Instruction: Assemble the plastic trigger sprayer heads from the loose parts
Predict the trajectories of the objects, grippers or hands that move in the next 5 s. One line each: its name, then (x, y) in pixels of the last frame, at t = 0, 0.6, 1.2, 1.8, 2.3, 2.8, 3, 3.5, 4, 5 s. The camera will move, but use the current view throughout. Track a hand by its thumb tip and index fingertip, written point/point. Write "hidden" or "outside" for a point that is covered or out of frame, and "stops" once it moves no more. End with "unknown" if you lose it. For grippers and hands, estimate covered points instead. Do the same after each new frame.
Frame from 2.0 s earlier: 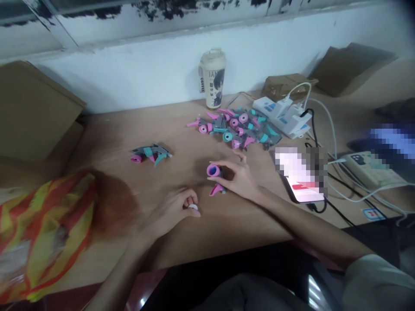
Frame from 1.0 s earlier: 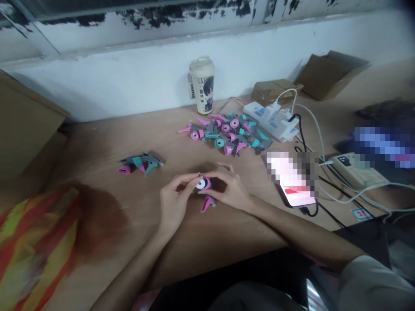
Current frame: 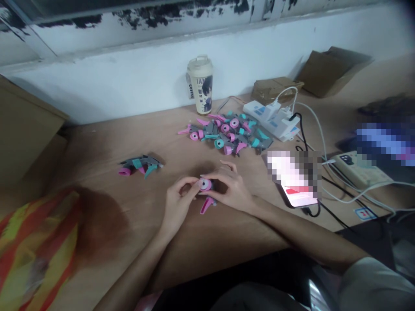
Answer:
pink and gray trigger sprayer head: (209, 194) (209, 197) (212, 192) (213, 190) (212, 190) (209, 194) (211, 198) (213, 192) (209, 190) (168, 176)
left hand: (201, 183)/(202, 185) (204, 189)/(202, 189) (201, 188)/(202, 189) (203, 188)/(203, 184) (193, 180)/(205, 185) (198, 192)/(207, 188) (202, 191)/(204, 191) (204, 190)/(204, 188) (199, 186)/(199, 184) (165, 214)/(173, 233)
right hand: (203, 193)/(202, 181) (205, 193)/(205, 184) (206, 190)/(206, 188) (208, 189)/(209, 186) (207, 193)/(211, 182) (206, 195)/(209, 183) (205, 199)/(208, 189) (207, 192)/(207, 185) (202, 191)/(200, 184) (184, 221)/(187, 203)

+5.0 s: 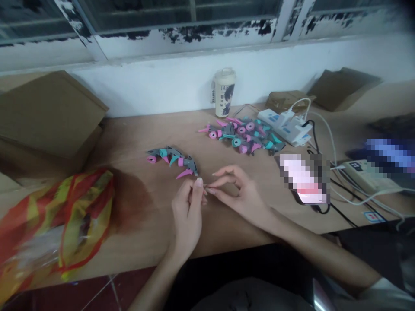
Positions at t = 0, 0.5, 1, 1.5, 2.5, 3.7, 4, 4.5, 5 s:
left hand: (200, 184)/(204, 201) (218, 189)/(219, 202) (229, 192)/(229, 206) (232, 193)/(233, 209) (233, 190)/(231, 203) (239, 199)/(244, 196) (237, 212)/(234, 217) (265, 249)/(275, 262) (221, 168)/(225, 167)
right hand: (214, 192)/(218, 177) (229, 194)/(236, 173) (239, 197)/(259, 189) (252, 198)/(260, 187) (239, 193)/(257, 188) (252, 199)/(262, 197) (254, 208)/(257, 199) (260, 200)/(255, 189) (245, 151)/(241, 149)

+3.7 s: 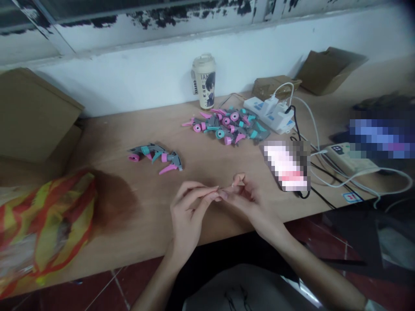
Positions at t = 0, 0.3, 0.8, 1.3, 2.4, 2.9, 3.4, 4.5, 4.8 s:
teal and gray trigger sprayer head: (220, 132) (220, 132) (220, 132) (220, 132) (210, 151) (210, 165) (209, 166) (206, 169) (206, 169)
white ring gasket: (220, 133) (220, 133) (220, 133) (220, 133) (207, 154) (208, 169) (207, 169) hidden hidden
left hand: (213, 194)/(218, 191) (213, 206)/(210, 212) (240, 239)/(250, 251) (202, 163)/(207, 161) (176, 156)/(207, 167) (162, 166)/(210, 174) (203, 171)/(201, 166) (205, 175)/(201, 170) (205, 177)/(201, 169)
right hand: (223, 193)/(235, 189) (226, 202)/(232, 192) (234, 192)/(232, 182) (226, 144)/(222, 142) (207, 159)/(206, 149) (207, 174)/(207, 166) (205, 174)/(205, 165) (203, 178)/(199, 170) (207, 180)/(199, 170)

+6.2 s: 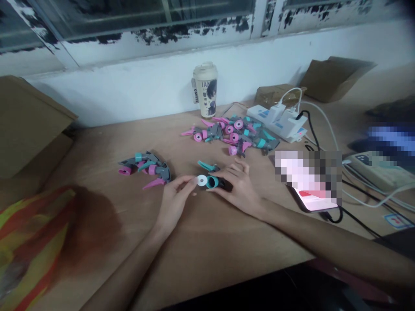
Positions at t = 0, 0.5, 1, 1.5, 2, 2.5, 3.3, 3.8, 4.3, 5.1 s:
teal and gray trigger sprayer head: (217, 179) (216, 182) (218, 184) (218, 185) (218, 184) (217, 184) (150, 152) (157, 157) (161, 156) (161, 156)
white ring gasket: (202, 181) (210, 185) (211, 188) hidden hidden hidden (148, 160) hidden hidden hidden
pink and gray trigger sprayer head: (238, 149) (238, 149) (238, 149) (238, 149) (238, 149) (238, 149) (238, 149) (238, 149) (238, 147) (217, 175)
left hand: (196, 180)/(199, 182) (204, 187)/(204, 185) (206, 190)/(207, 188) (208, 193)/(208, 191) (208, 191)/(208, 191) (211, 194)/(207, 189) (156, 162)/(144, 152) (157, 162)/(144, 155) (235, 159)/(228, 147) (213, 182)/(209, 175)
right hand: (210, 187)/(211, 179) (208, 191)/(208, 181) (210, 193)/(211, 185) (211, 192)/(210, 188) (211, 190)/(210, 186) (211, 191)/(210, 186) (208, 193)/(213, 177) (209, 192)/(214, 180) (212, 200)/(213, 192) (212, 190)/(214, 168)

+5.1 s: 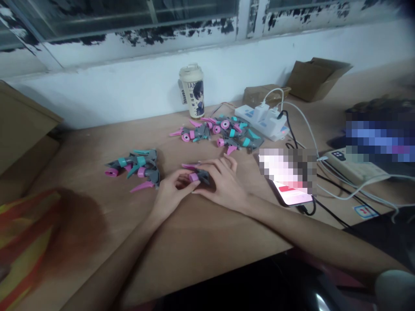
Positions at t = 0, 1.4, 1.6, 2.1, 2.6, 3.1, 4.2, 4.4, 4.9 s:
pink and gray trigger sprayer head: (200, 175) (202, 181) (202, 181) (203, 181) (206, 182) (206, 175) (204, 178) stops
white ring gasket: hidden hidden hidden hidden hidden (191, 173) (198, 179) stops
left hand: (197, 182)/(194, 175) (200, 187)/(196, 185) (200, 186)/(197, 185) (198, 186)/(198, 181) (195, 185)/(196, 186) (186, 175)/(189, 173) (195, 184)/(195, 181) (195, 185)/(196, 180) (196, 186)/(197, 183)
right hand: (195, 190)/(196, 168) (196, 192)/(194, 185) (196, 192)/(193, 184) (198, 189)/(195, 182) (201, 185)/(200, 183) (198, 184)/(200, 175) (196, 186)/(198, 178) stops

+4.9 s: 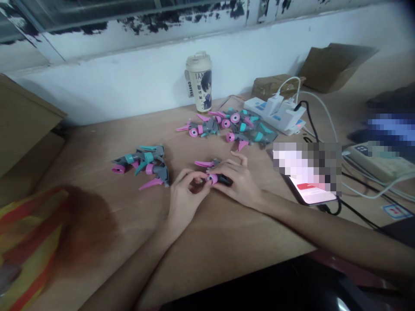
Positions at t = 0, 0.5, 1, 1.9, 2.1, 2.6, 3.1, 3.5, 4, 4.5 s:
pink and gray trigger sprayer head: (217, 175) (217, 174) (217, 176) (218, 173) (218, 171) (219, 173) (207, 170) (164, 156) stops
left hand: (208, 183)/(208, 180) (209, 181)/(208, 182) (209, 181)/(209, 180) (206, 178)/(209, 179) (208, 181)/(213, 183) (210, 182)/(211, 183) (205, 178)/(201, 169) (169, 161)/(164, 153) (219, 144)/(219, 138) (228, 147)/(227, 141)
right hand: (211, 182)/(210, 177) (211, 181)/(210, 176) (212, 181)/(210, 178) (211, 181)/(211, 174) (210, 181)/(212, 172) (211, 180)/(211, 174) (207, 185)/(210, 167) (206, 186)/(213, 163) (205, 190)/(210, 186) (214, 176)/(216, 176)

